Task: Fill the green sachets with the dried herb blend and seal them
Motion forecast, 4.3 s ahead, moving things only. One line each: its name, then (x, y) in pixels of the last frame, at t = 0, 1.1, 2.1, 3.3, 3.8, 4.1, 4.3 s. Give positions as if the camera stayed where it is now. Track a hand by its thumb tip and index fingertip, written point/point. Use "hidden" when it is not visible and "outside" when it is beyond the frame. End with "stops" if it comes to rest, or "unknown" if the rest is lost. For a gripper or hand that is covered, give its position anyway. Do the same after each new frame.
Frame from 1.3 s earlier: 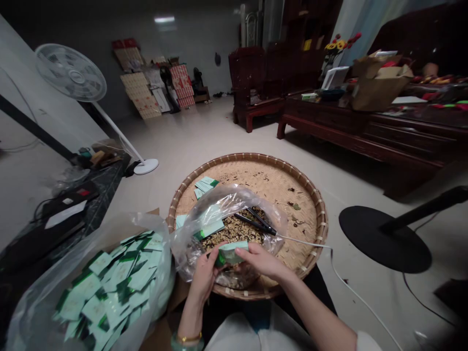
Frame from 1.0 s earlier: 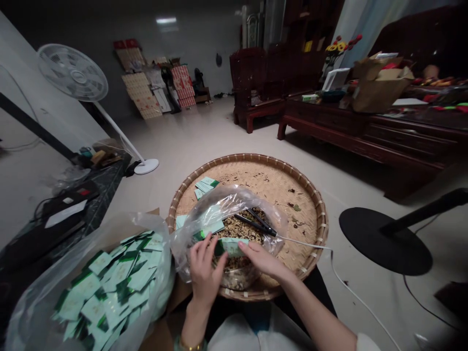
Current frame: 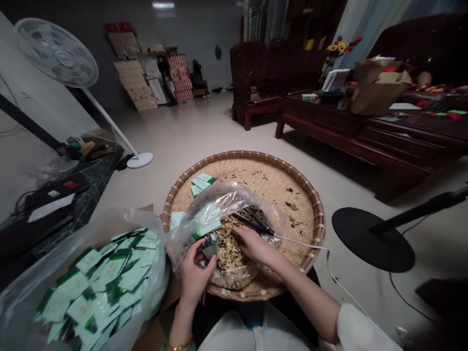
green sachet: (208, 250) (204, 251) (210, 247) (228, 243) (227, 244) stops
left hand: (213, 255)/(206, 240) (210, 257)/(202, 242) (213, 255)/(207, 239) (227, 252)/(225, 235) stops
right hand: (244, 245)/(230, 229) (226, 247)/(222, 245) (234, 248)/(229, 234) (241, 238)/(232, 236) (240, 240)/(232, 239) (236, 241)/(225, 231) (235, 244)/(222, 228)

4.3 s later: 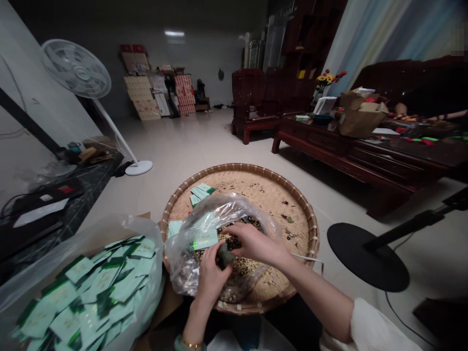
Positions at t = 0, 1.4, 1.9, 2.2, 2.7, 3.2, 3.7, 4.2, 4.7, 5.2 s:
green sachet: (224, 255) (221, 254) (223, 254) (222, 256) (217, 253) (210, 253) (214, 255) (222, 255) (221, 257) (220, 259)
left hand: (227, 260)/(225, 242) (225, 260)/(220, 243) (225, 260)/(220, 244) (224, 261)/(220, 244) (222, 260)/(213, 244) (216, 260)/(206, 244) (219, 261)/(210, 244) (223, 261)/(219, 243) stops
right hand: (234, 252)/(222, 236) (228, 254)/(225, 249) (234, 252)/(229, 252) (232, 254)/(228, 253) (240, 235)/(233, 231) (231, 251)/(225, 243) (230, 247)/(225, 246) (232, 246)/(225, 241) (227, 245)/(221, 245) (231, 266)/(226, 253)

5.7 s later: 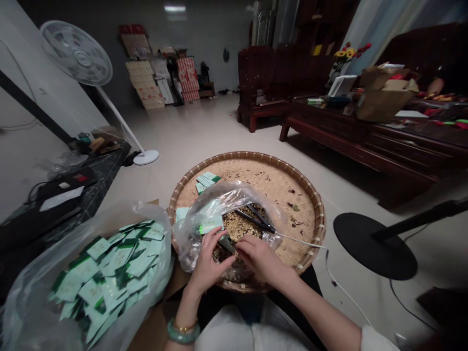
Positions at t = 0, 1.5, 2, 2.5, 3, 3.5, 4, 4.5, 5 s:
black handheld heat sealer: (257, 220) (257, 220) (257, 220) (254, 213) (251, 229) (249, 230) (247, 230) (248, 229) (254, 220)
left hand: (230, 253)/(229, 233) (232, 237)/(236, 240) (242, 253)/(237, 244) (233, 238)/(233, 240) (239, 243)/(239, 243) (230, 236)/(236, 241) (230, 235)/(235, 247) (230, 236)/(234, 248) (227, 235)/(232, 243)
right hand: (238, 251)/(235, 253) (231, 233)/(235, 238) (232, 235)/(235, 238) (251, 219)/(250, 206) (251, 239)/(243, 224) (248, 238)/(241, 231) (247, 239)/(239, 231) (247, 237)/(241, 229) (252, 228)/(248, 222)

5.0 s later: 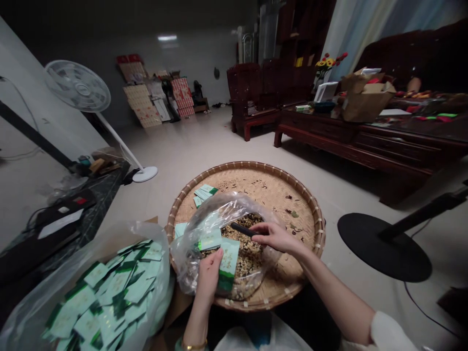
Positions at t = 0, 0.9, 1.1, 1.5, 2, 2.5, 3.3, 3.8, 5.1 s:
green sachet: (227, 263) (166, 259) (113, 276) hidden hidden hidden hidden hidden hidden
green sachet: (209, 239) (209, 239) (209, 239) (209, 239) (214, 246) (223, 248) (229, 260) (222, 255) (229, 261)
left hand: (224, 250)/(230, 258) (161, 264)/(180, 251) (197, 254)/(203, 246) (196, 216)/(196, 213) (210, 242)/(214, 239) (217, 242)/(218, 243) (223, 259)/(221, 257) (209, 253)/(208, 244) (228, 270)/(235, 250)
right hand: (249, 241)/(246, 234) (241, 229)/(235, 245) (236, 247)/(237, 256) (238, 235)/(234, 231) (232, 257)/(228, 256) (234, 244)/(228, 226) (238, 251)/(234, 253) (233, 257)/(234, 264) (234, 260)/(232, 267)

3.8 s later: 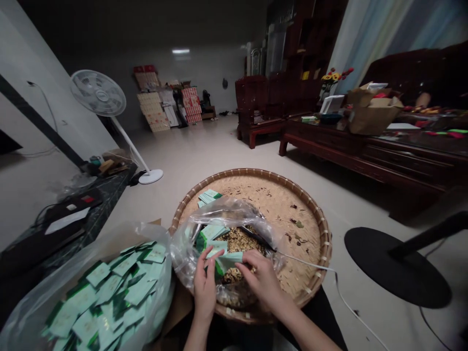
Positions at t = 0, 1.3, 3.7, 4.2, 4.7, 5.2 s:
green sachet: (228, 260) (234, 267) hidden (199, 257) stops
stack of empty green sachets: (211, 236) (211, 236) hidden (234, 221) stops
left hand: (214, 258)/(213, 249) (232, 278)/(240, 257) unknown

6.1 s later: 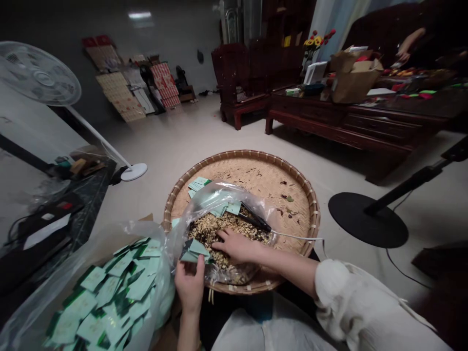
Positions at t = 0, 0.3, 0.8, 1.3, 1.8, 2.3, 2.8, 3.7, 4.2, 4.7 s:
green sachet: (195, 253) (193, 256) (198, 255) (204, 253) (204, 252) (203, 252) (205, 249) (213, 246) (222, 242) (225, 244)
left hand: (200, 256)/(195, 254) (199, 260)/(192, 257) (203, 258)/(195, 254) (209, 256)/(196, 247) (210, 256)/(197, 246) (209, 255)/(196, 246) (211, 253)/(199, 244) (220, 249)/(210, 236) (226, 246)/(221, 231) (228, 248)/(222, 231)
right hand: (231, 262)/(215, 244) (220, 254)/(211, 237) (225, 260)/(209, 242) (236, 243)/(229, 238) (236, 238)/(225, 227) (229, 255)/(221, 226) (233, 250)/(221, 230) (239, 233)/(232, 224) (241, 231)/(227, 229) (237, 232)/(227, 235)

